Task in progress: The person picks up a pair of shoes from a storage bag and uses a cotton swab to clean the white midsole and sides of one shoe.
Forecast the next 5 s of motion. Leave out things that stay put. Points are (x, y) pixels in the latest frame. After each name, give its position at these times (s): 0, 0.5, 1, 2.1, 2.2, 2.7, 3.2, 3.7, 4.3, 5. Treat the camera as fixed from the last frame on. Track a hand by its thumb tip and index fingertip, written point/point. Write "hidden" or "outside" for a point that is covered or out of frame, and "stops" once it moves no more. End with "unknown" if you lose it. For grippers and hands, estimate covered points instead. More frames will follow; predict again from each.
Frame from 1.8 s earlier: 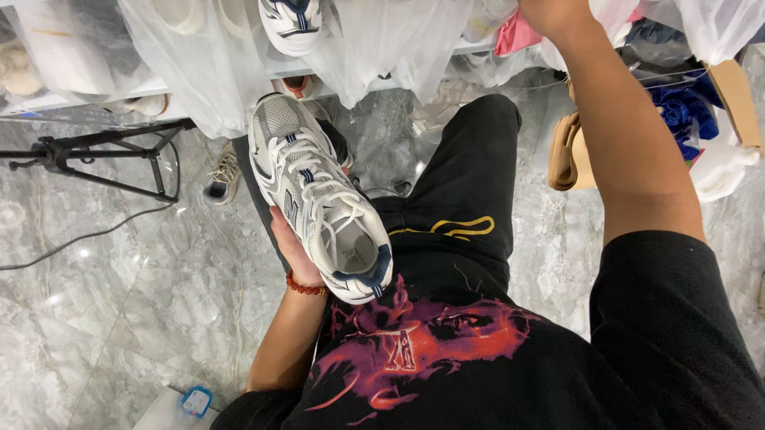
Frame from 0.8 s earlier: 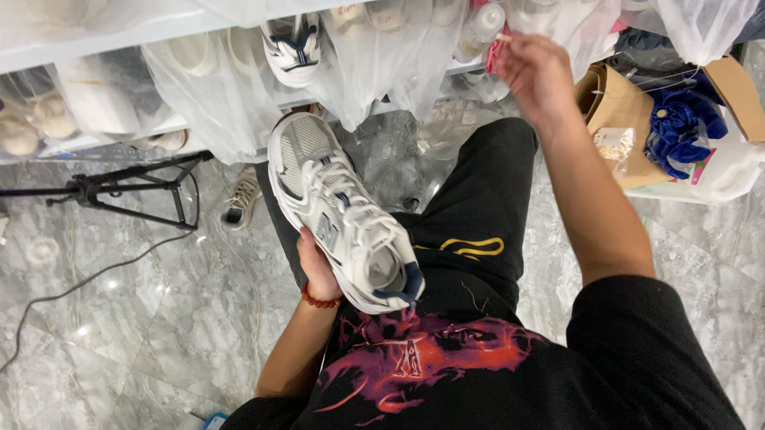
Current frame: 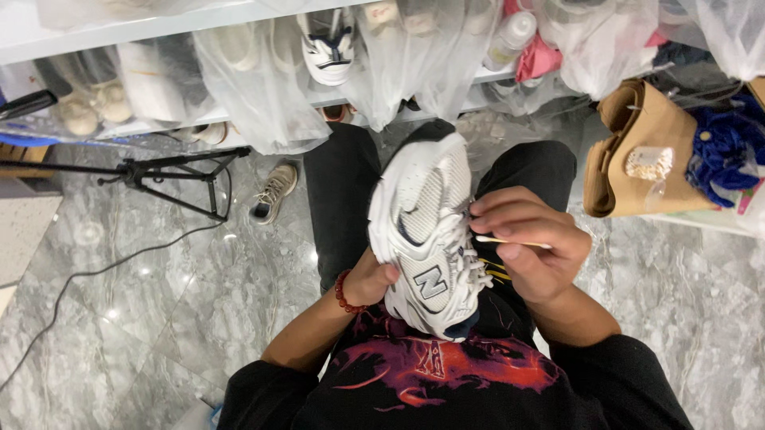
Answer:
white and navy New Balance sneaker: (426, 233) (447, 238) (442, 240) (405, 202) (398, 204) (397, 236) (414, 230) (397, 185) (379, 179) (413, 214)
wooden cotton swab: (514, 241) (498, 252) (455, 280) (524, 211) (517, 209) (477, 246) (484, 230) (533, 207) (489, 181) (532, 221)
left hand: (394, 272)/(426, 218) (429, 301)/(423, 208) (431, 304)/(420, 207) (328, 179)/(399, 155) (326, 175)/(412, 154) (348, 186)/(426, 169) (353, 190)/(406, 168) (333, 161)/(381, 136) (320, 192)/(346, 153) (377, 266)/(358, 160)
right hand: (504, 247)/(498, 231) (500, 266)/(500, 242) (452, 284)/(458, 271) (526, 226)/(515, 200) (518, 225)/(505, 200) (473, 257)/(460, 230) (480, 244)/(470, 213) (534, 226)/(520, 191) (505, 191)/(478, 176) (525, 225)/(517, 218)

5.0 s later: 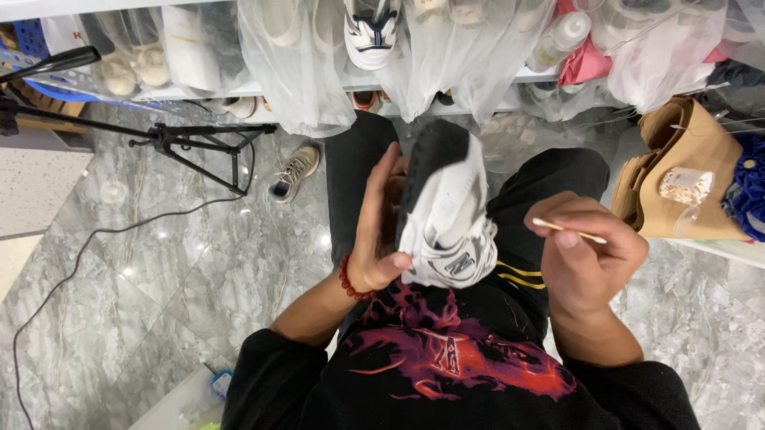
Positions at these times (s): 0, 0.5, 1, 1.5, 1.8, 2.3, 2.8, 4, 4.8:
white and navy New Balance sneaker: (446, 209) (460, 244) (460, 245) (462, 244) (462, 243) (459, 237) (458, 231) (445, 213) (445, 208)
wooden cotton swab: (569, 231) (534, 276) (499, 256) (500, 250) (501, 247) (478, 250) (457, 252) (456, 244) (446, 232)
left hand: (406, 257)/(394, 148) (437, 315)/(434, 184) (441, 318)/(441, 185) (443, 319)/(445, 188) (443, 315)/(443, 187) (438, 298)/(438, 178) (444, 290)/(433, 172) (399, 242)/(418, 149) (409, 219)/(413, 146)
right hand: (562, 233)/(552, 226) (518, 273)/(530, 259) (498, 259)/(508, 244) (487, 265)/(495, 254) (484, 257)/(496, 248) (474, 250)/(483, 254) (460, 250)/(476, 253) (443, 237)/(455, 240) (439, 222)/(455, 233)

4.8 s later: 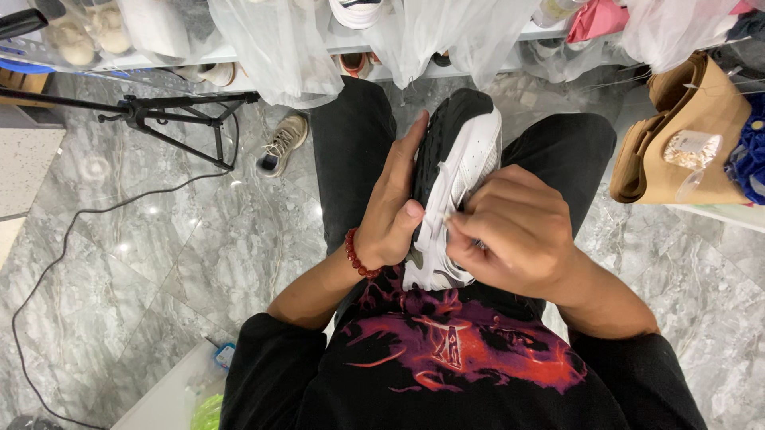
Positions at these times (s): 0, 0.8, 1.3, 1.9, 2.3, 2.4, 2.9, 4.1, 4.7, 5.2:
white and navy New Balance sneaker: (452, 193) (464, 222) (465, 218) (462, 216) (464, 218) (463, 218) (464, 219) (469, 227) stops
wooden cotton swab: (455, 223) (464, 240) (464, 239) (465, 235) (468, 241) (467, 232) hidden (466, 242) (490, 225) (517, 234)
left hand: (413, 208)/(415, 121) (449, 274)/(421, 154) (445, 269)/(421, 157) (438, 271)/(417, 158) (442, 286)/(418, 165) (441, 286)/(418, 165) (441, 284)/(421, 165) (442, 278)/(429, 166) (430, 266)/(432, 162) (431, 280)/(428, 163)
right hand: (447, 211)/(466, 224) (461, 232)/(484, 240) (457, 241)/(479, 256) (458, 234)/(479, 239) (458, 235)/(483, 246) (459, 233)/(483, 245) (458, 234)/(476, 245) (464, 234)/(485, 245) (484, 228)/(496, 217) (493, 225)/(498, 212)

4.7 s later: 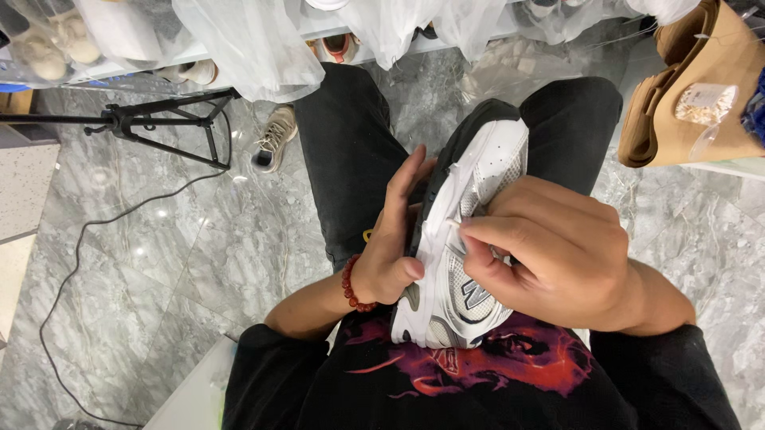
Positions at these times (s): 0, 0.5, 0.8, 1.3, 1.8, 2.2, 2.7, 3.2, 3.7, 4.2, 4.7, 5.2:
wooden cotton swab: (469, 226) (499, 233) (482, 218) (502, 239) (491, 227) (496, 220) (486, 213) (481, 215) (486, 184) (488, 211) (497, 185) (506, 202)
left hand: (413, 271)/(414, 154) (416, 284)/(410, 155) (415, 289)/(406, 158) (416, 296)/(403, 160) (432, 291)/(403, 162) (427, 281)/(403, 157) (426, 269)/(403, 153) (428, 265)/(406, 151) (424, 253)/(407, 147) (429, 256)/(425, 157) (429, 244)/(430, 151) (431, 244)/(436, 148)
right hand: (465, 228)/(472, 218) (474, 224)/(476, 211) (489, 239)/(493, 213) (460, 223)/(473, 202) (459, 202)/(468, 192) (448, 199)/(457, 193) (448, 203)/(457, 195) (448, 209)/(460, 202) (450, 179)/(471, 180) (453, 204)/(463, 195) (460, 180)/(471, 182) (463, 189)/(477, 191)

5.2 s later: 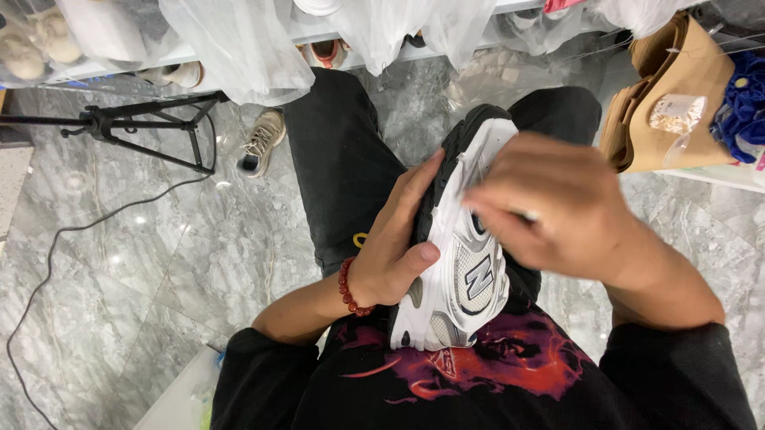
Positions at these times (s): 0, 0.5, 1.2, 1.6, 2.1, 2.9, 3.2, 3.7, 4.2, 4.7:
wooden cotton swab: (504, 208) (558, 185) (583, 179) (551, 184) (490, 216) (485, 206) (482, 189) (493, 188) (500, 184) (497, 204)
left hand: (431, 249)/(434, 154) (427, 259)/(436, 161) (429, 268)/(432, 167) (422, 256)/(427, 160) (429, 242)/(431, 154) (424, 219)/(432, 147) (423, 215)/(432, 147) (423, 221)/(431, 149) (423, 235)/(429, 149) (423, 234)/(429, 153)
right hand: (462, 195)/(476, 197) (514, 177)/(530, 184) (563, 193)/(555, 206) (515, 195)/(525, 200) (449, 202)/(467, 199) (446, 198)/(471, 203) (449, 194)/(464, 191) (456, 189)/(466, 186) (459, 189)/(476, 188) (459, 199)/(469, 199)

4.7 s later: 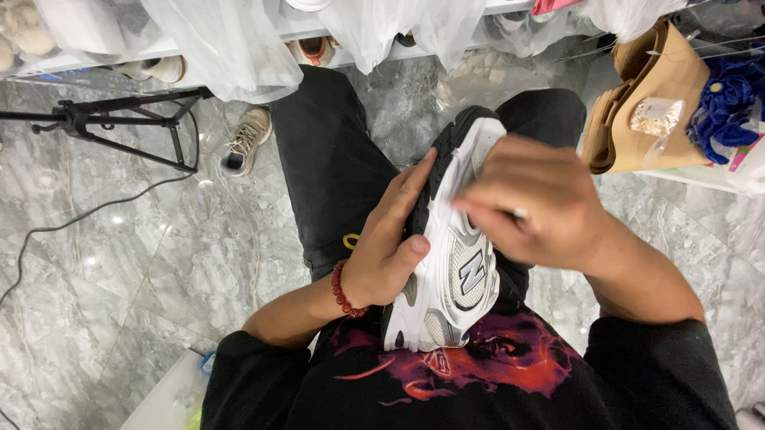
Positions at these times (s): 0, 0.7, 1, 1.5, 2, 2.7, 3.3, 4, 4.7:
wooden cotton swab: (495, 208) (477, 216) (470, 220) (458, 225) (501, 217) (479, 222) (461, 226) (444, 229) hidden
left hand: (421, 239)/(425, 155) (420, 247)/(426, 156) (427, 257)/(430, 158) (427, 255)/(431, 157) (428, 257)/(428, 159) (411, 234)/(426, 153) (422, 241)/(433, 156) (413, 207)/(428, 145) (412, 200)/(423, 144)
right hand: (456, 203)/(467, 204) (451, 225)/(460, 218) (458, 230)/(461, 223) (463, 219)/(466, 209) (466, 212)/(475, 202) (443, 241)/(449, 228) (454, 239)/(458, 223) (440, 237)/(446, 225) (428, 251)/(440, 243)

